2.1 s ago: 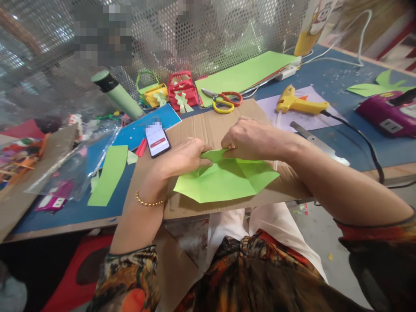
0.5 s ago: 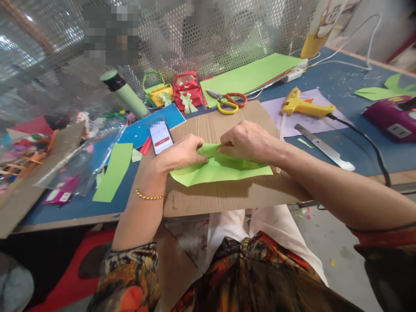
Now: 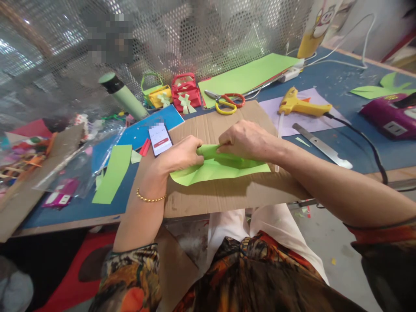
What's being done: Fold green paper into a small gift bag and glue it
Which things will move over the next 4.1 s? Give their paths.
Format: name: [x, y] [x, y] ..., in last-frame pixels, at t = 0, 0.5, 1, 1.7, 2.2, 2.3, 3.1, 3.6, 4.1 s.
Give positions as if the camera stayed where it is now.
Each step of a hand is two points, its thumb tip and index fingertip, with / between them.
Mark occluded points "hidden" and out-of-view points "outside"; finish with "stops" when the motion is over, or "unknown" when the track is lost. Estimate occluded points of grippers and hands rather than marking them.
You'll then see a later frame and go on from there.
creased green paper: [220, 167] [219, 171] [220, 171] [223, 178] [225, 171] [225, 174] [229, 175] [227, 175] [226, 177]
left hand: [199, 160]/[197, 159] [198, 156]/[195, 157] [201, 159]/[199, 155] [202, 157]/[205, 157] [199, 157]/[205, 157] [201, 155]/[207, 158] stops
right hand: [223, 149]/[231, 154] [226, 147]/[229, 152] [224, 148]/[229, 152] [219, 150]/[220, 150] [214, 154]/[219, 150] [215, 156]/[218, 150] [218, 157]/[221, 152] [215, 148]/[225, 155] [219, 151]/[224, 156]

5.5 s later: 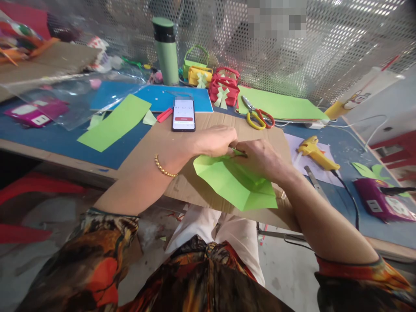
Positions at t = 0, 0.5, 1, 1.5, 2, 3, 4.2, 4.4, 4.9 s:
creased green paper: [234, 181] [237, 184] [236, 185] [231, 184] [231, 186] [221, 187] [227, 182] [230, 185] [232, 186]
left hand: [230, 156]/[227, 157] [227, 154]/[225, 158] [230, 157]/[228, 158] [224, 148]/[226, 156] [223, 150]/[226, 157] [231, 159]/[224, 161] [218, 153]/[216, 159] [219, 156]/[218, 161] [216, 158]/[218, 166]
right hand: [233, 157]/[234, 158] [239, 154]/[245, 163] [228, 155]/[234, 160] [236, 155]/[246, 165] [235, 156]/[239, 164] [237, 156]/[243, 164] [244, 166]/[256, 168] [245, 169]/[257, 172] [250, 176]/[256, 177]

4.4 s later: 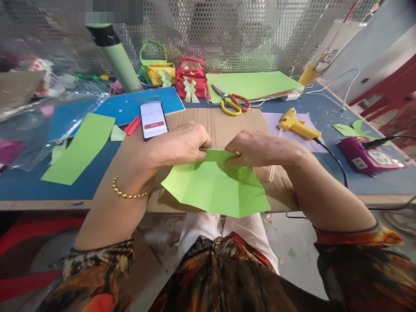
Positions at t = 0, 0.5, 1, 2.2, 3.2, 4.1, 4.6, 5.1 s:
creased green paper: [216, 183] [219, 183] [219, 188] [219, 192] [223, 192] [212, 181] [206, 157] [213, 135]
left hand: [197, 156]/[197, 162] [196, 159]/[200, 166] [195, 160]/[203, 167] [210, 158]/[206, 165] [201, 156]/[195, 165] [206, 156]/[201, 162] [218, 126]/[210, 130] [206, 101]/[209, 100]
right hand: [229, 161]/[241, 163] [235, 167]/[242, 167] [236, 160]/[237, 163] [223, 159]/[227, 166] [228, 158]/[235, 167] [230, 152]/[231, 157] [245, 80]/[236, 113] [230, 103]/[213, 111]

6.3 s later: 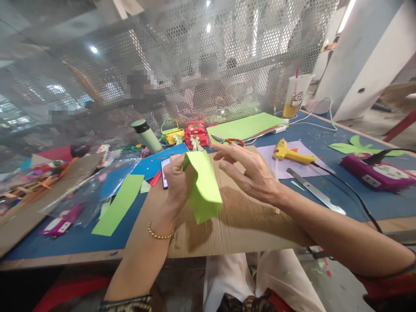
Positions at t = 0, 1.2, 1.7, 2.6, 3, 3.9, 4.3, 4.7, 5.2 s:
creased green paper: hidden [217, 195] [217, 197] [219, 173] [220, 174] [218, 180] [218, 180] [210, 167] [198, 154]
right hand: [221, 165]/[207, 147] [224, 166]/[211, 161] [224, 168]/[214, 166] unknown

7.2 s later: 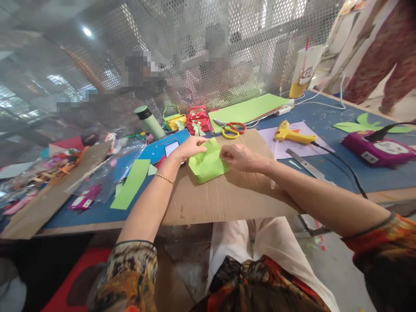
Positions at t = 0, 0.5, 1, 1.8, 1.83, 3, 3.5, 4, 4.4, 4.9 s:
creased green paper: [209, 161] [213, 177] [222, 183] [230, 183] [230, 183] [227, 186] [228, 188] [235, 189] [233, 188] [231, 190]
left hand: [205, 151]/[211, 146] [199, 171]/[197, 171] [218, 163]/[208, 172] [210, 177]/[210, 175] [210, 177]/[210, 175] [211, 179]/[205, 175] [213, 174]/[209, 175] [213, 174]/[209, 175] [213, 175]/[208, 176] [211, 171]/[209, 173]
right hand: [226, 157]/[220, 159] [234, 158]/[228, 163] [231, 164]/[226, 167] [233, 165]/[227, 171] [233, 165]/[227, 170] [228, 173]/[226, 183] [228, 173]/[227, 182] [217, 171]/[217, 169] [217, 171]/[218, 170] [220, 167]/[218, 167]

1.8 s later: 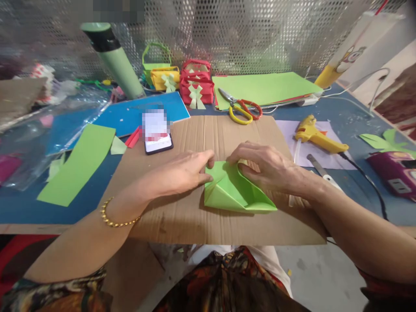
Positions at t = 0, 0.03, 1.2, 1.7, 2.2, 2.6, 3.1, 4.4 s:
creased green paper: [235, 189] [235, 189] [231, 193] [231, 194] [238, 195] [238, 196] [235, 198] [234, 203]
left hand: [207, 174]/[208, 172] [207, 174]/[208, 172] [208, 177]/[201, 170] [210, 170]/[205, 170] [212, 170]/[205, 171] [212, 172]/[204, 172] [209, 166]/[207, 169] [210, 165]/[208, 168]
right hand: [243, 165]/[233, 170] [243, 165]/[233, 170] [237, 176]/[231, 188] [236, 176]/[231, 187] [216, 166]/[216, 162] [218, 167]/[220, 166] [223, 162]/[220, 162] [226, 162]/[226, 173]

